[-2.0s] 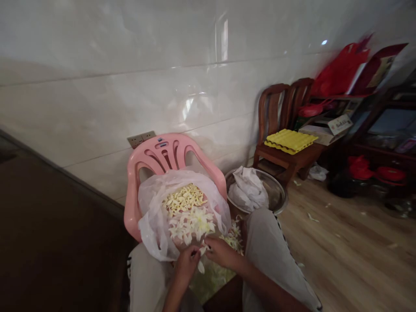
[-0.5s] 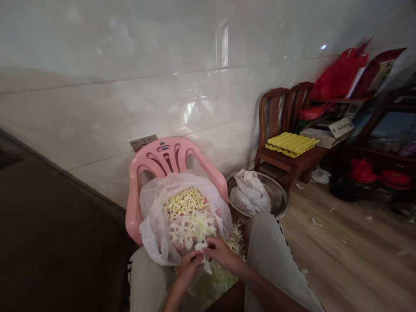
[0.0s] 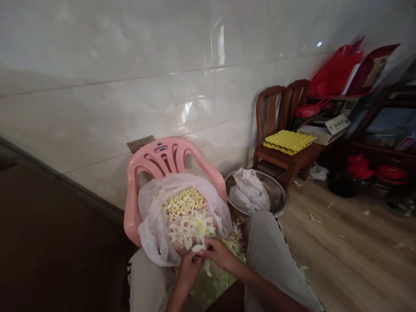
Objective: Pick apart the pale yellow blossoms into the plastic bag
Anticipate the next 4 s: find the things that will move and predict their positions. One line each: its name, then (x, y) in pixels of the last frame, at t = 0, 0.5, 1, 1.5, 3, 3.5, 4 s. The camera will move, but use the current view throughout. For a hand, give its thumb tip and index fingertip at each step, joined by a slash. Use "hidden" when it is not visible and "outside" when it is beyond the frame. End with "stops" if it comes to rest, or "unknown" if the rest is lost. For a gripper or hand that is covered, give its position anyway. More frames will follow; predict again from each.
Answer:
pale yellow blossom: (200, 250) (199, 251) (205, 256) (203, 252) (202, 250) (202, 253) (204, 257)
left hand: (206, 254)/(205, 254) (205, 254)/(206, 258) (205, 251)/(206, 259) (212, 257)/(207, 248) (200, 247)/(200, 241) (201, 247)/(204, 248) (202, 250)/(204, 253)
right hand: (199, 252)/(209, 252) (201, 253)/(207, 254) (204, 249)/(207, 251) (206, 240)/(209, 243) (203, 247)/(205, 255) (202, 249)/(206, 257) (206, 237)/(210, 249)

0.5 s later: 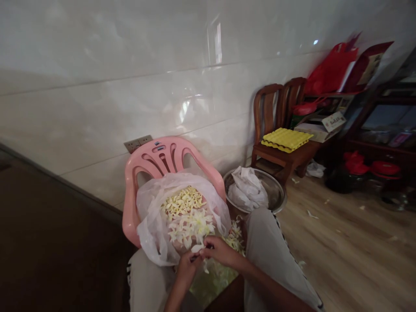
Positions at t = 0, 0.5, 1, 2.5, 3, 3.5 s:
left hand: (205, 253)/(206, 257) (204, 249)/(205, 258) (211, 255)/(207, 247) (200, 246)/(200, 240) (201, 246)/(204, 246) (201, 249)/(203, 252)
right hand: (201, 252)/(207, 253) (204, 248)/(207, 250) (206, 239)/(209, 242) (203, 246)/(205, 254) (202, 247)/(206, 256) (205, 236)/(209, 248)

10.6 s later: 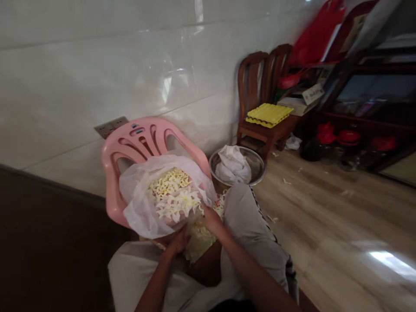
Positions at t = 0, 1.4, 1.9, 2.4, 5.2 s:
pale yellow blossom: hidden (198, 200) (179, 231) (175, 226) (168, 232)
right hand: (202, 217)/(197, 207) (193, 203)/(198, 195) (177, 236)/(171, 226) unknown

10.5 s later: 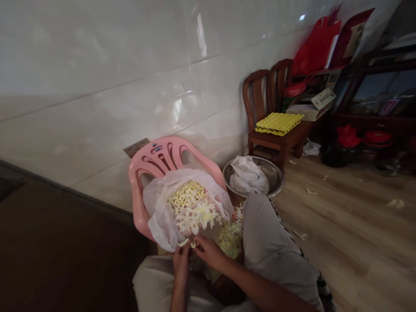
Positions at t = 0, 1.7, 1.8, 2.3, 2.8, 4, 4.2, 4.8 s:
right hand: (195, 250)/(192, 246) (197, 248)/(193, 249) (197, 247)/(194, 250) (197, 247)/(196, 250) (190, 242)/(196, 247) (191, 237)/(192, 250) (191, 238)/(194, 249) (198, 245)/(197, 248)

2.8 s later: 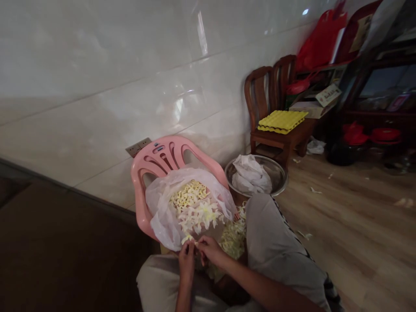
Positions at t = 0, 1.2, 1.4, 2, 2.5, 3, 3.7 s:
pale yellow blossom: (188, 238) (189, 239) (189, 239) (194, 238) (192, 240) (200, 240) (199, 240)
left hand: (195, 240)/(196, 247) (194, 239)/(196, 247) (195, 239)/(196, 244) (200, 242)/(202, 246) (200, 242)/(202, 245) (204, 242)/(208, 245) (202, 243)/(204, 240)
right hand: (193, 241)/(199, 246) (194, 236)/(195, 249) (194, 237)/(197, 249) (201, 244)/(200, 247) (199, 244)/(200, 248) (214, 223)/(214, 226) (205, 233)/(202, 227)

